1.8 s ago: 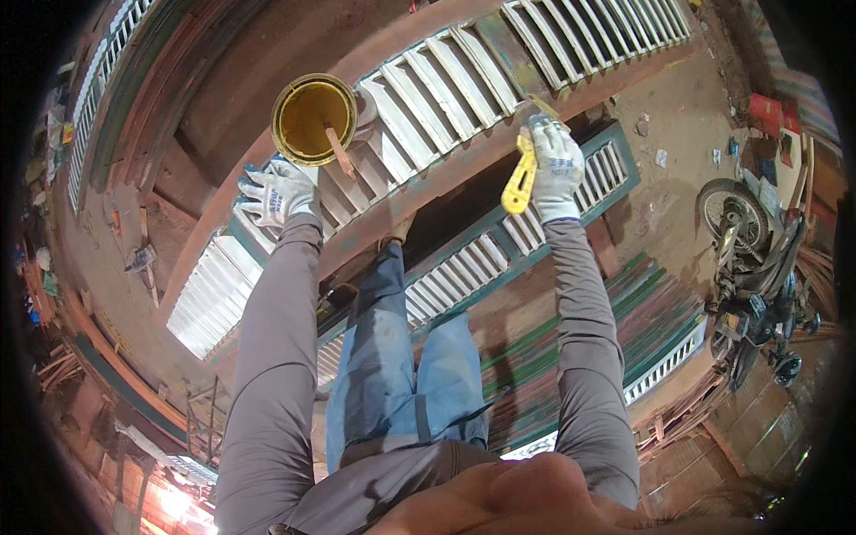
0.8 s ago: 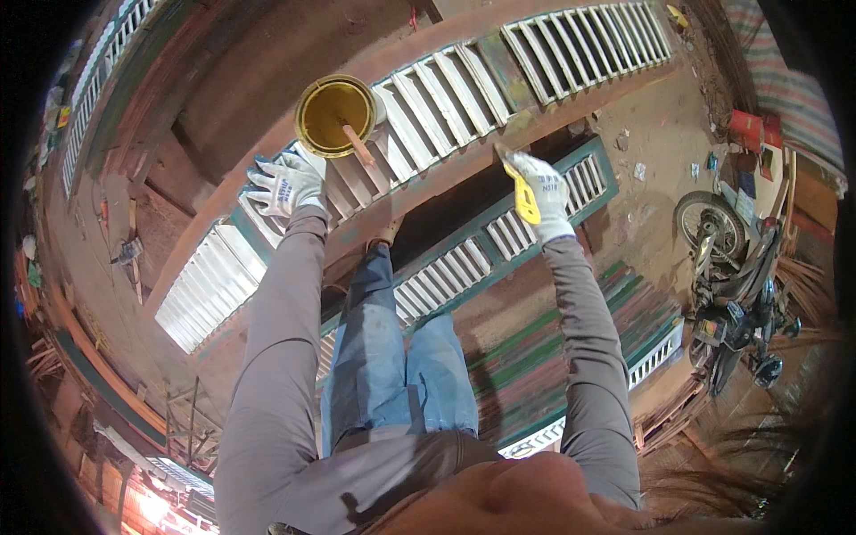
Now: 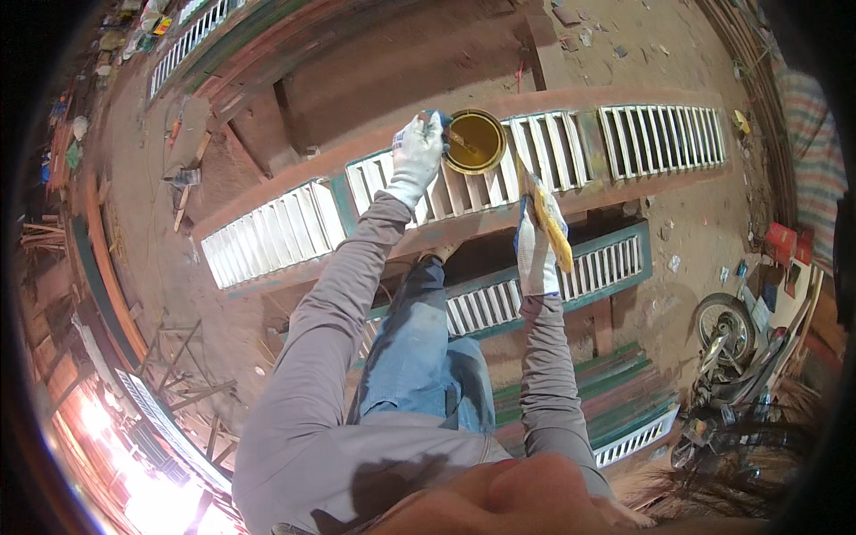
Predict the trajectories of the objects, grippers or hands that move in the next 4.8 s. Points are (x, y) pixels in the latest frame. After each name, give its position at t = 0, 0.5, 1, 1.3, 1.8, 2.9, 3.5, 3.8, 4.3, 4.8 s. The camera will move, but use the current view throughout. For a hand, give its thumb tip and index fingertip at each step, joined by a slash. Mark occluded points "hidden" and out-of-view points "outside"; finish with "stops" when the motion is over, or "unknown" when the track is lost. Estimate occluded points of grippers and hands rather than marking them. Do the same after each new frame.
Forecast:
yellow-handled putty knife: (542, 211) (497, 176) (514, 205) (554, 259) (533, 249) (520, 242) (536, 259) (577, 253) (549, 240) (481, 244)
flat wooden stirring stick: (459, 140) (427, 134) (459, 145) (465, 133) (445, 130) stops
left hand: (437, 116)/(439, 120) (406, 124)/(418, 124) (442, 142)/(444, 137) (469, 161)/(448, 120) (313, 205)/(285, 206) (309, 208)/(278, 209) (306, 211)/(275, 214) (305, 210)/(272, 212) (309, 208)/(277, 210) (314, 207)/(282, 207)
right hand: (526, 202)/(534, 189) (480, 169)/(485, 171) (485, 198)/(488, 192) (544, 246)/(551, 229) (539, 243)/(542, 227) (523, 235)/(521, 219) (537, 244)/(531, 231) (574, 236)/(574, 223) (550, 232)/(548, 216) (486, 246)/(489, 233)

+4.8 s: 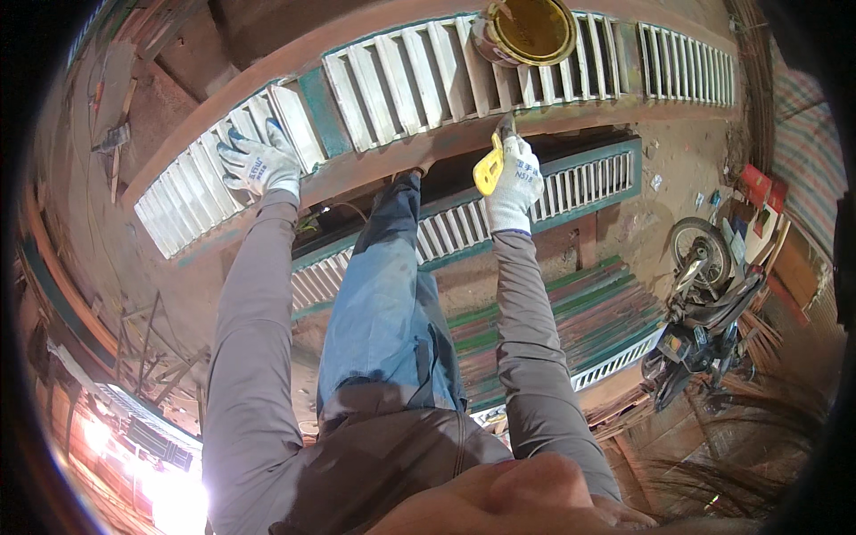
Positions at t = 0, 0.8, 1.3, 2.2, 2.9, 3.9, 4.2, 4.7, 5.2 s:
yellow-handled putty knife: (496, 152) (535, 184) (557, 179) (517, 185) (469, 196) (423, 188) (403, 202) (437, 213) (435, 205)
right hand: (503, 155)/(507, 139) (530, 155)/(529, 139) (553, 162)/(558, 143) (515, 165)/(515, 153) (461, 169)/(452, 156) (430, 182)/(436, 157) (409, 198)/(414, 173) (440, 185)/(439, 174) (432, 185)/(420, 167)

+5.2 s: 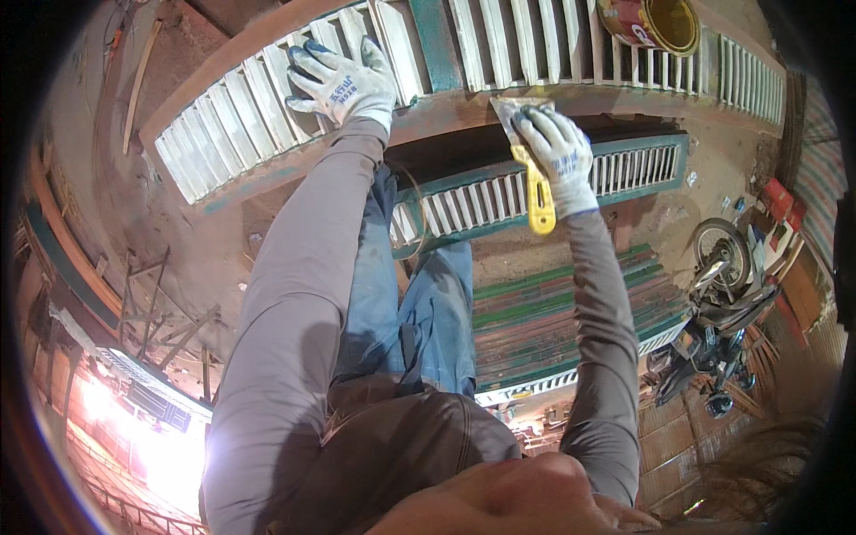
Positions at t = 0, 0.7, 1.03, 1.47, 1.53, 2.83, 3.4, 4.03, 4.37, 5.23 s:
yellow-handled putty knife: (531, 165) (446, 185) (555, 159) (461, 193) (503, 185) (374, 188) (523, 199) (460, 179) (455, 112) (484, 185)
open metal can of yellow putty: (651, 21) (651, 21) (651, 21) (651, 21) (651, 21) outside (391, 13) stops
flat wooden stirring stick: hidden hidden hidden hidden hidden outside (373, 1) (348, 12) (311, 5) outside
left hand: (369, 42)/(302, 45) (370, 47)/(303, 49) (382, 74)/(316, 52) (373, 70)/(324, 37) (372, 57)/(327, 21) outside (350, 18)/outside (327, 12)/(333, 10) (267, 19)/(277, 4) (308, 54)/(267, 7)
right hand: (529, 143)/(521, 122) (460, 174)/(457, 146) (552, 145)/(558, 127) (465, 170)/(476, 152) (495, 159)/(508, 145) (382, 183)/(387, 166) (511, 184)/(524, 171) (445, 154)/(459, 135) (413, 104)/(423, 79) (471, 169)/(485, 149)

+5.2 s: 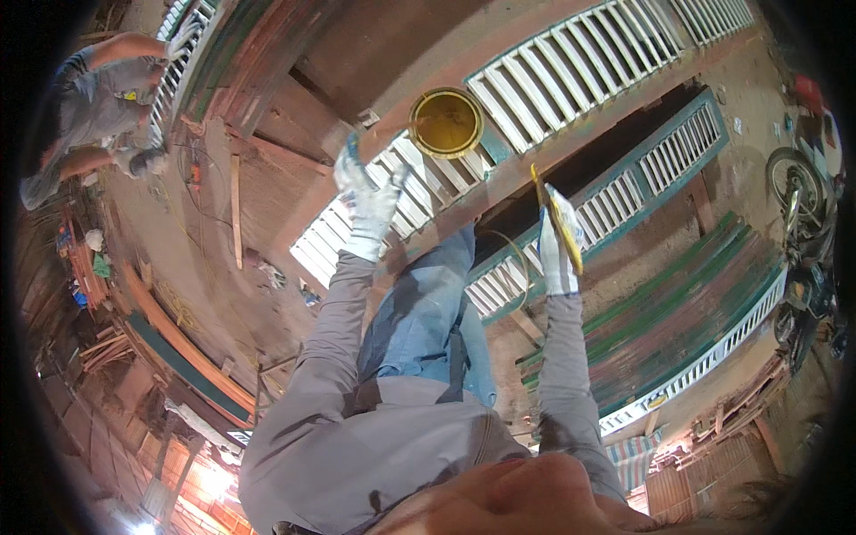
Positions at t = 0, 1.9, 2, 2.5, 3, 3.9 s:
yellow-handled putty knife: (556, 218) (497, 266) (553, 217) (443, 266) (501, 246) (453, 279)
left hand: (400, 167)/(356, 141) (384, 179)/(356, 162) (383, 180)/(355, 164) (380, 177)/(346, 164) (379, 174)/(347, 161) unknown
right hand: (543, 210)/(547, 191) (497, 241)/(493, 233) (552, 210)/(549, 196) (452, 257)/(452, 239) (483, 234)/(478, 232) (453, 267)/(446, 256)

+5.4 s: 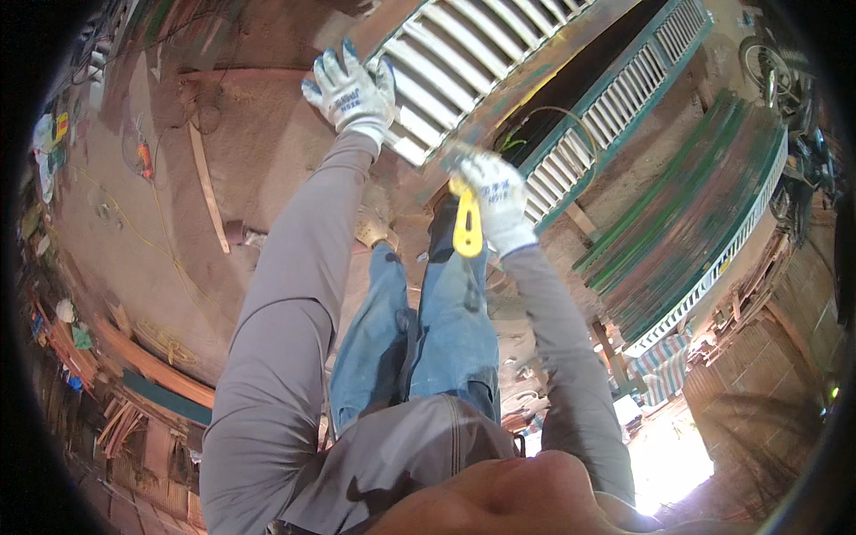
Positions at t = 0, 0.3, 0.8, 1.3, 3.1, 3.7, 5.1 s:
yellow-handled putty knife: (465, 194) (610, 92) (506, 202) (568, 117) (506, 194) (521, 188) (523, 149)
right hand: (470, 183)/(464, 165) (600, 82)/(599, 67) (504, 185)/(499, 167) (557, 102)/(547, 88) (497, 181)/(491, 167) (515, 168)/(507, 154) (522, 135)/(516, 111)

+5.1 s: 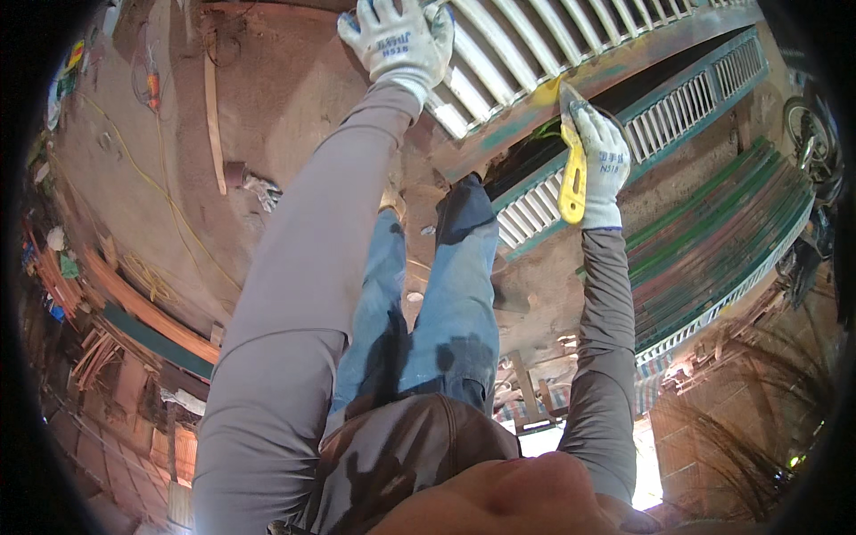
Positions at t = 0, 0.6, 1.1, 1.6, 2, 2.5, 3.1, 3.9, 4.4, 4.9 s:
yellow-handled putty knife: (574, 147) (486, 182) (518, 207) (530, 208) (530, 210) (530, 225) (542, 180) (445, 247) (463, 244) (490, 235)
right hand: (576, 132)/(576, 105) (500, 176)/(502, 151) (518, 180)/(513, 160) (523, 188)/(513, 167) (518, 194)/(507, 177) (527, 208)/(518, 184) (546, 153)/(556, 136) (458, 229)/(452, 206) (469, 228)/(458, 205) (493, 210)/(483, 188)

